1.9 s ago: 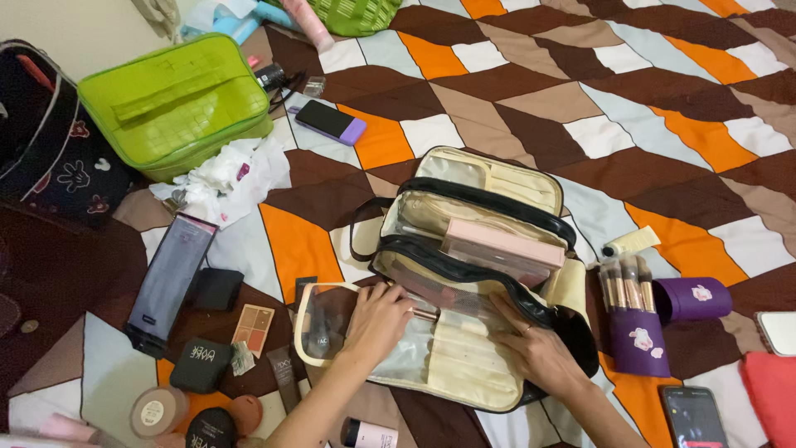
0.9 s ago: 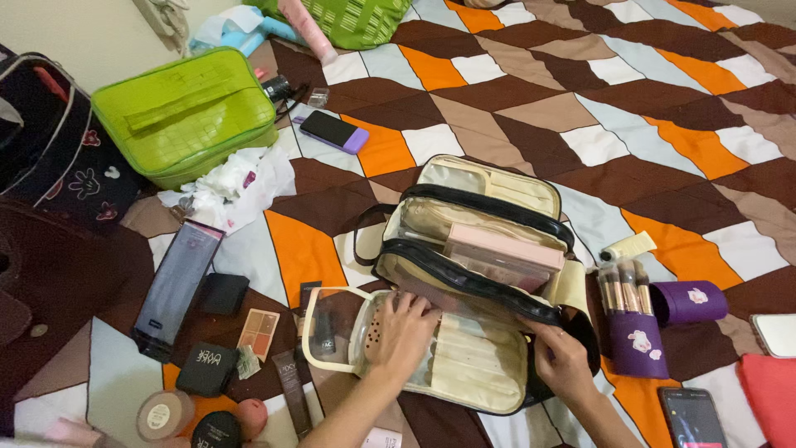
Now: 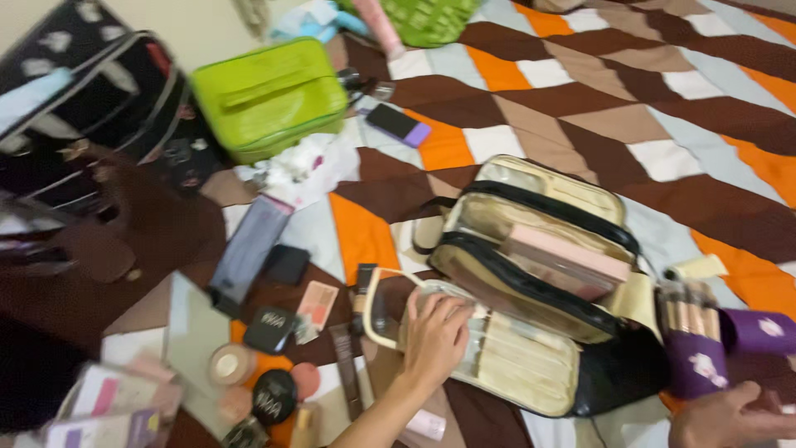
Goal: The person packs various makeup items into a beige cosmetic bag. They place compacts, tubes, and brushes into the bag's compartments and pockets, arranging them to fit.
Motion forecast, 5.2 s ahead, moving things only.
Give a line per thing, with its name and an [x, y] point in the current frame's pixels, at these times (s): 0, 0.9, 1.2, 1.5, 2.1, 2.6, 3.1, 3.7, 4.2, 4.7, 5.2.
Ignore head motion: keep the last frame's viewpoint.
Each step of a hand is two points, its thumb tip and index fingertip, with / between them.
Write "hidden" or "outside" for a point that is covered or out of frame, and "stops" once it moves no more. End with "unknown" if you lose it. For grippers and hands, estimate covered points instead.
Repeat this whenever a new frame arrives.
beige cosmetic bag with black trim: [529, 284] [515, 270] [506, 268] [484, 259] [526, 279] [542, 269] [552, 257] [546, 263] [546, 269] [562, 271] [555, 259]
round pink powder jar: [231, 365] [231, 365] [231, 365] [223, 360] [214, 328] [470, 215] [480, 233] [489, 249] [486, 248] [483, 246] [480, 245]
left hand: [464, 324]/[471, 311] [372, 346]/[361, 363] [309, 318]/[313, 307] [245, 355]/[226, 331] [236, 326]/[217, 302] [472, 237]/[456, 198] [498, 250]/[485, 231] [478, 264]/[478, 236] [474, 260]/[471, 257] [490, 249]/[493, 253] [347, 249]/[350, 241]
right hand: [745, 391]/[792, 402] [398, 350]/[401, 300] [404, 328]/[413, 275] [419, 317]/[429, 268] [528, 292]/[548, 274] [530, 315]/[512, 279] [535, 328]/[508, 302] [544, 336]/[518, 318] [540, 342]/[526, 306] [554, 296]/[544, 279] [533, 274]/[523, 260]

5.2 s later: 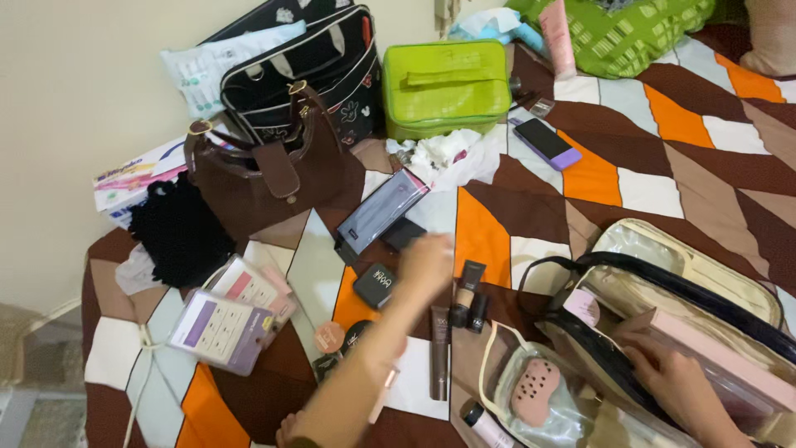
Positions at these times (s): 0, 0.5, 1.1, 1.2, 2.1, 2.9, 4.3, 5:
beige cosmetic bag with black trim: [665, 348] [659, 339] [649, 333] [649, 333] [653, 342] [660, 348] [675, 365] [680, 366]
small peach eyeshadow palette: [417, 283] [417, 283] [417, 283] [417, 283] [417, 283] [417, 283] [669, 335] [654, 293]
small square black-lidded jar: [328, 368] [328, 368] [328, 368] [331, 365] [358, 328] [345, 282] stops
round black compact: [358, 335] [358, 335] [358, 335] [358, 335] [358, 335] [376, 338] hidden hidden
left hand: [448, 255]/[453, 249] [367, 296]/[356, 269] [351, 371]/[336, 335] [361, 381]/[339, 324] [364, 348]/[362, 305] [373, 358]/[387, 322] [689, 349]/[652, 330] [648, 268]/[655, 295]
right hand: [632, 353]/[624, 334] [615, 316]/[612, 307] [606, 309]/[598, 301] [604, 308]/[597, 301] [615, 302]/[605, 294] [617, 299]/[609, 290] outside/[694, 412] outside/[705, 438]

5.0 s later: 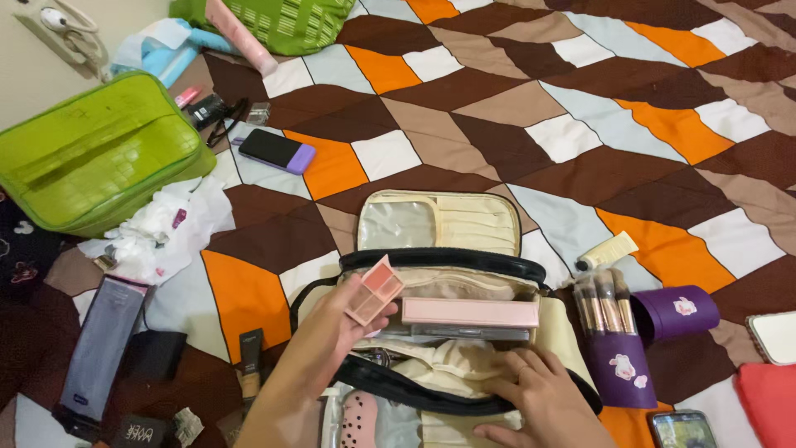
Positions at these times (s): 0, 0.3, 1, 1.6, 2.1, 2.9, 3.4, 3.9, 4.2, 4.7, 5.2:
beige cosmetic bag with black trim: [448, 324] [443, 324] [441, 326] [448, 327] [450, 333] [437, 355] [442, 338] stops
small peach eyeshadow palette: [374, 291] [388, 315] [437, 335] [355, 359] [321, 400] [388, 337] [445, 349] [497, 359] [482, 366] [385, 345] [399, 342]
left hand: [354, 274]/[386, 283] [371, 297]/[401, 307] [433, 339]/[440, 336] [330, 368]/[360, 357] [280, 419]/[320, 398] [371, 350]/[381, 343] [436, 342]/[431, 352] [503, 360]/[495, 362] [486, 367]/[477, 371] [377, 345]/[378, 344] [385, 343]/[385, 342]
right hand: [482, 429]/[487, 379] [483, 408]/[491, 339] [494, 378]/[486, 357] [466, 339]/[479, 348] [467, 344]/[466, 333] [449, 421]/[442, 384] [487, 426]/[475, 382] [521, 420]/[505, 391] [512, 419]/[499, 386] [435, 418]/[414, 387] [428, 425]/[413, 385]

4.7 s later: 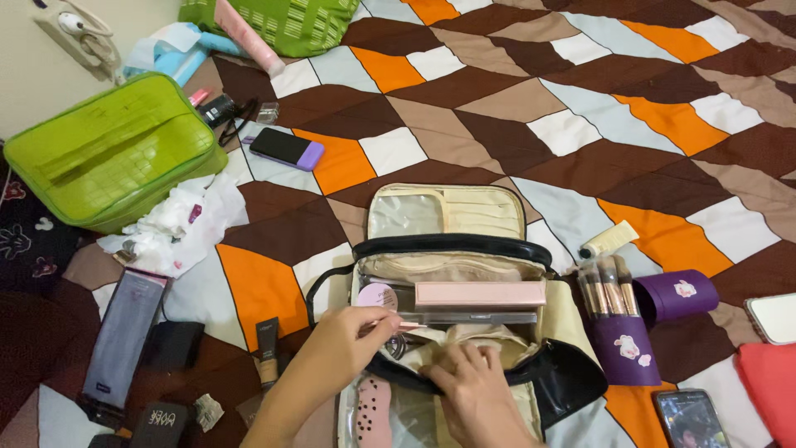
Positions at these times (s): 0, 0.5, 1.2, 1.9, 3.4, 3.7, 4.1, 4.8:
left hand: [395, 321]/[394, 322] [403, 319]/[402, 320] [411, 326]/[409, 324] [413, 323]/[400, 305] [389, 325]/[393, 323] [375, 330]/[383, 326] [393, 327]/[402, 322] [422, 339]/[416, 328]

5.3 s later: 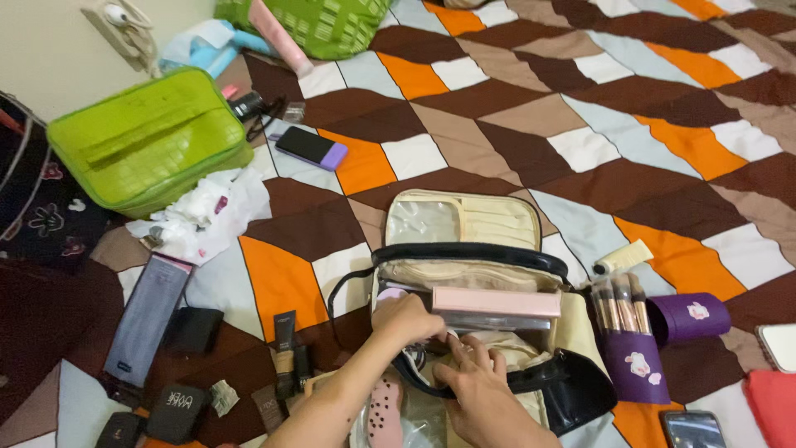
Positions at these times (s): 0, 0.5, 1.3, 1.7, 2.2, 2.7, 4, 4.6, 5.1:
beige cosmetic bag with black trim: [470, 321] [465, 314] [466, 325] [463, 326] [480, 305] [482, 291] [464, 324] [465, 321] [485, 293]
short black lipstick tube: [302, 361] [303, 349] [304, 331] hidden hidden hidden hidden hidden hidden
pale pink bottle with black cap: hidden hidden outside outside outside outside [517, 343] hidden hidden
left hand: [441, 333]/[418, 326] [308, 354]/[318, 337] [308, 328]/[306, 322] [505, 374]/[521, 344] [495, 365]/[492, 357] [325, 367]/[334, 342] [514, 344]/[516, 337] [519, 355]/[521, 339] [220, 366]/[224, 353]
right hand: [457, 408]/[436, 373] [486, 370]/[495, 346] [503, 399]/[514, 358] [490, 419]/[500, 376] [514, 396]/[519, 362] [497, 322]/[511, 302] [521, 403]/[525, 374] [534, 377]/[527, 354] [513, 323]/[528, 317]

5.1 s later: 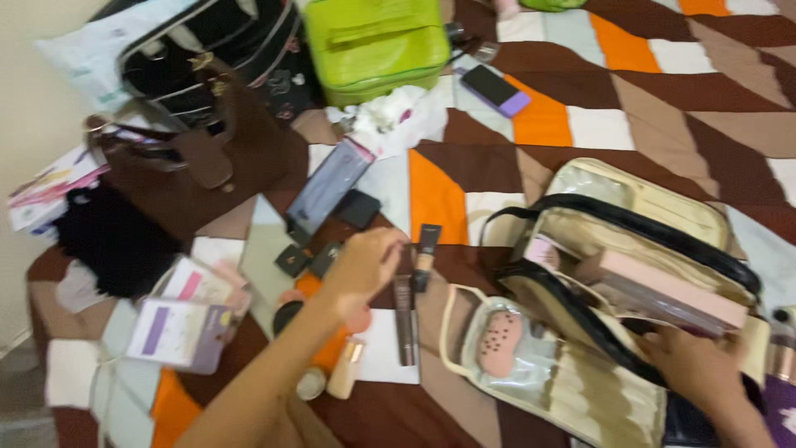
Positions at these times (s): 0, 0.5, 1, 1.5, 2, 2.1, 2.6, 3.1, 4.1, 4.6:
beige cosmetic bag with black trim: [622, 299] [637, 292] [627, 285] [629, 289] [624, 300] [611, 307] [622, 303] [641, 296] [628, 290] [616, 292]
round black compact: [289, 319] [305, 337] [296, 338] [283, 339] [283, 339] [283, 339] hidden hidden hidden hidden
small round peach pot: [290, 299] [302, 299] [315, 300] [329, 300] [460, 307] [494, 308] [733, 319] [766, 334] [759, 348] hidden
round coral blush pot: [357, 319] [357, 319] [357, 319] [357, 319] [376, 293] [379, 296] [724, 314] [751, 335] hidden hidden
left hand: [397, 248]/[402, 240] [346, 315]/[328, 315] [324, 296]/[320, 289] [338, 302]/[331, 296] [373, 292]/[372, 280] [382, 291]/[377, 280] [707, 331]/[722, 315] [707, 348]/[725, 322] [691, 353]/[719, 343] [654, 346]/[659, 337]
right hand: [646, 338]/[663, 341] [679, 331]/[680, 330] [674, 320]/[688, 313] [654, 325]/[661, 313] [700, 373]/[705, 354] [698, 394]/[693, 361] [683, 414]/[684, 380] [702, 404]/[707, 357] [701, 393]/[723, 351] [688, 360]/[690, 346]

